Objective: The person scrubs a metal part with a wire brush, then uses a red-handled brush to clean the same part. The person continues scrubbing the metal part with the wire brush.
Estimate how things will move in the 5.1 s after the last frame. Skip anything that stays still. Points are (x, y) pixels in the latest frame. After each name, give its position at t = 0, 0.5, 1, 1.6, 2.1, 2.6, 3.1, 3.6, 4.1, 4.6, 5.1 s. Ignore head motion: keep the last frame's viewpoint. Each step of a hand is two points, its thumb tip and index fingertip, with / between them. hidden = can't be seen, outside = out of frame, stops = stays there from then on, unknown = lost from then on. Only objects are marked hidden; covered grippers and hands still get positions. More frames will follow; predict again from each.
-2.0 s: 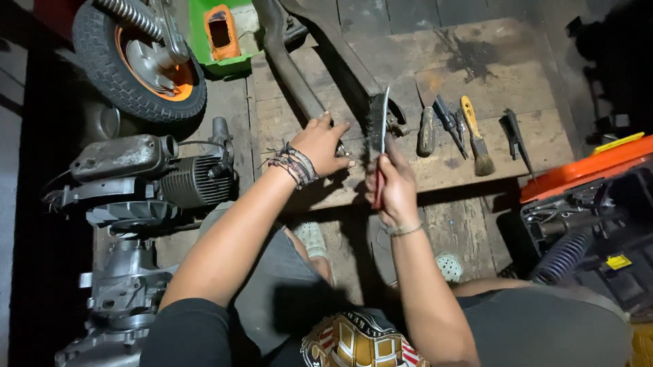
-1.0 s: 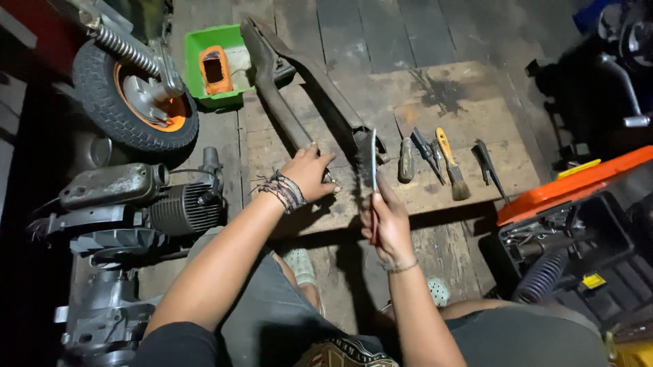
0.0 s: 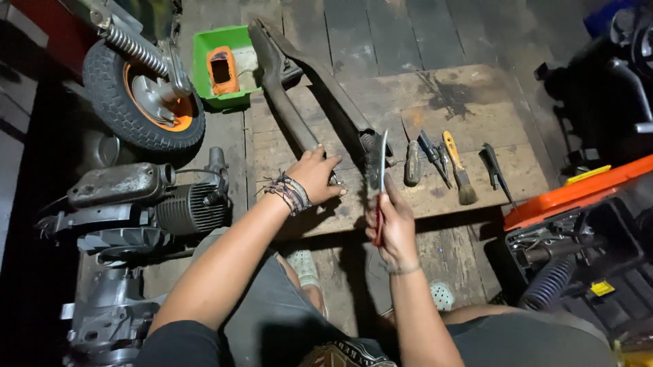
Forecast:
red-handled wire brush: (382, 187) (379, 180) (372, 173) (375, 182) (374, 186) (383, 197) (392, 120) (408, 140) (380, 143) (386, 145) (395, 148)
right hand: (385, 194)/(392, 178) (382, 188)/(388, 172) (373, 181)/(380, 165) (378, 194)/(384, 178) (366, 207)/(375, 188) (370, 226)/(383, 203) (393, 158)/(399, 135) (441, 137)/(446, 140) (399, 131)/(411, 151) (405, 149)/(409, 146) (414, 142)/(415, 139)

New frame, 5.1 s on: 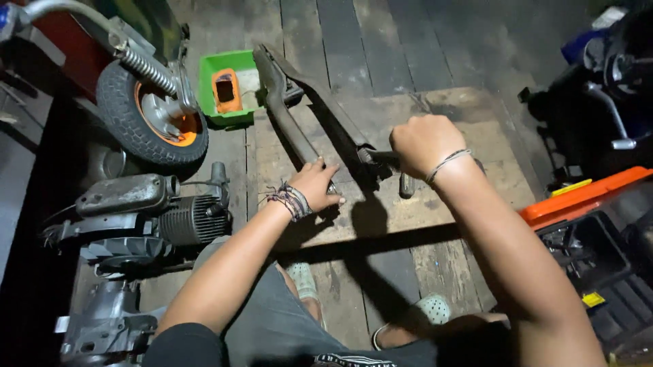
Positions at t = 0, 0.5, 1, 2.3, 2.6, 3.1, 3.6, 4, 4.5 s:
red-handled wire brush: (391, 159) (395, 159) (394, 162) (377, 167) (379, 166) (376, 161) (367, 168) (374, 158) (377, 163)
right hand: (408, 152)/(409, 150) (408, 150)/(413, 150) (413, 158)/(417, 159) (395, 167)/(395, 170) (397, 165)/(397, 170) (395, 164)/(395, 168) (386, 170)/(385, 177) (393, 164)/(392, 173) (397, 170)/(395, 177)

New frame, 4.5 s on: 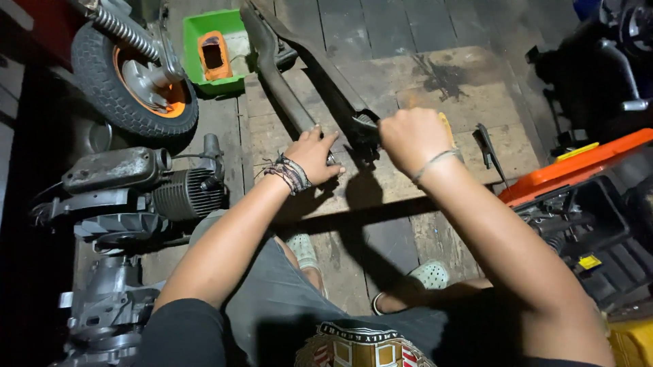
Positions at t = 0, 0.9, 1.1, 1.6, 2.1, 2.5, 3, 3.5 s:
red-handled wire brush: (377, 129) (398, 124) (400, 111) (375, 121) (375, 130) (375, 130) (432, 95) (371, 150)
left hand: (341, 169)/(337, 134) (341, 168)/(337, 134) (341, 170)/(337, 133) (342, 169)/(336, 133) (341, 170)/(336, 134) (341, 170)/(336, 133) (343, 172)/(337, 132) (333, 169)/(324, 126)
right hand: (398, 136)/(396, 144) (426, 129)/(428, 131) (426, 126)/(426, 127) (396, 129)/(395, 131) (397, 135)/(396, 143) (397, 133)/(398, 143) (456, 98)/(451, 105) (376, 171)/(379, 157)

